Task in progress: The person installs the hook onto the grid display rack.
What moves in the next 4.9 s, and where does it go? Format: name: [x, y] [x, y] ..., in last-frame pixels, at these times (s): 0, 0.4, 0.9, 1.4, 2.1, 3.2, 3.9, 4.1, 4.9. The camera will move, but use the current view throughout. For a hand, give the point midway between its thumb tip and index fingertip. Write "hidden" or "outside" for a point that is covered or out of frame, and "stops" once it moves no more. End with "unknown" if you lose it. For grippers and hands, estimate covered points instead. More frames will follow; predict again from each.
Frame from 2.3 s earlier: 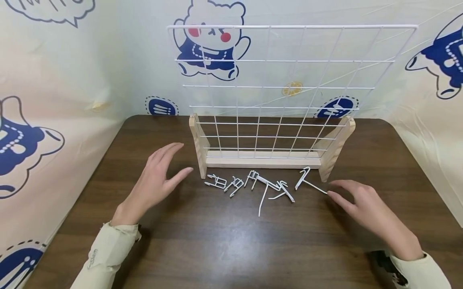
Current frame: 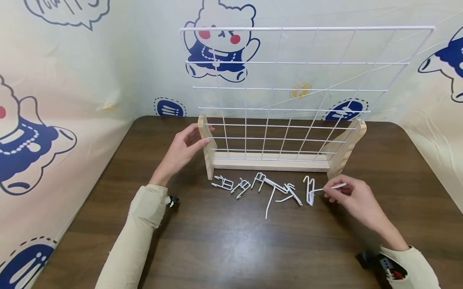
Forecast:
long white wire hook: [315, 190] [321, 194] [318, 195] [318, 193] [321, 182] [335, 167] [352, 146] [359, 139] [378, 110]
right hand: [319, 190] [319, 189] [313, 193] [313, 191] [315, 181] [332, 167] [353, 150] [360, 142] [376, 112]

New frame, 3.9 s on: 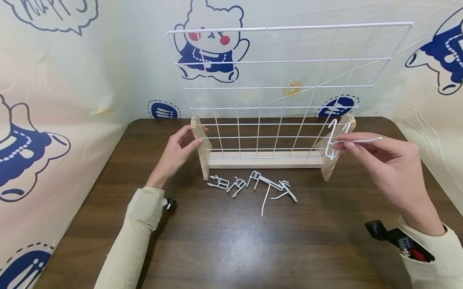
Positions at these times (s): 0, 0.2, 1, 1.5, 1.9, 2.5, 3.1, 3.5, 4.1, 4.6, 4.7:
long white wire hook: [340, 141] [347, 134] [363, 106] [374, 81] [376, 73] [369, 82] stops
right hand: [341, 145] [347, 137] [360, 107] [371, 79] [373, 72] [361, 89] [366, 96] [366, 110] [322, 134] [293, 152] [290, 154]

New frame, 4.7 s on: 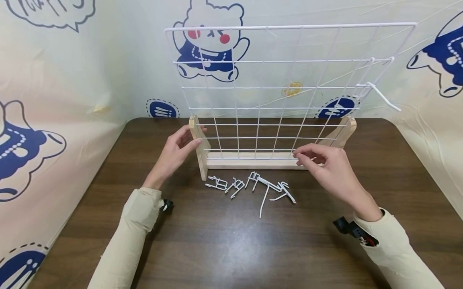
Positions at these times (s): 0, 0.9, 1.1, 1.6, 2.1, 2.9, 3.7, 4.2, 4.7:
long white wire hook: [266, 189] [266, 189] [266, 189] [266, 192] [268, 193] [268, 188] [274, 183] [273, 187] [275, 182]
right hand: [290, 155] [267, 180] [263, 184] [256, 194] [258, 198] [262, 190] [266, 184] stops

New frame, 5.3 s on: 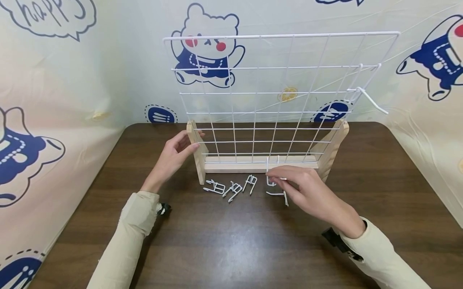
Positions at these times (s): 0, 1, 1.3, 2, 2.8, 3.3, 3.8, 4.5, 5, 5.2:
long white wire hook: [273, 175] [278, 156] [279, 148] [281, 135] [290, 109] [299, 90] [301, 85] [301, 88] stops
right hand: [264, 178] [271, 165] [272, 160] [273, 147] [279, 120] [287, 98] [288, 88] [293, 100] [296, 116] [291, 127]

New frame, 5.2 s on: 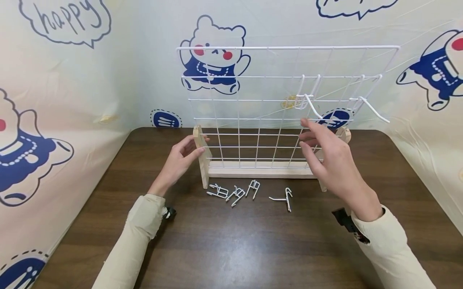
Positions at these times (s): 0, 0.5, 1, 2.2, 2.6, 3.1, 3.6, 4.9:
medium white wire hook: [287, 199] [287, 199] [287, 199] [274, 198] [274, 198] [278, 201] [279, 201] [272, 200]
right hand: [295, 132] [284, 153] [275, 164] [267, 192] [272, 198] [276, 200] [277, 201] [267, 197]

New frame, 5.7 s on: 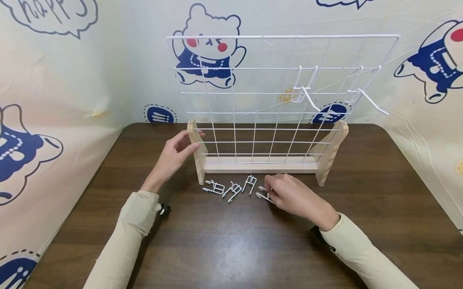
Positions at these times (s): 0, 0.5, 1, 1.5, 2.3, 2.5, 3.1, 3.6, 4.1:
medium white wire hook: [265, 194] [265, 194] [263, 196] [262, 197] [267, 189] [267, 188] [268, 186] [265, 177] [260, 164]
right hand: [263, 191] [261, 192] [257, 193] [253, 195] [256, 188] [256, 188] [257, 187] [257, 180] [253, 170]

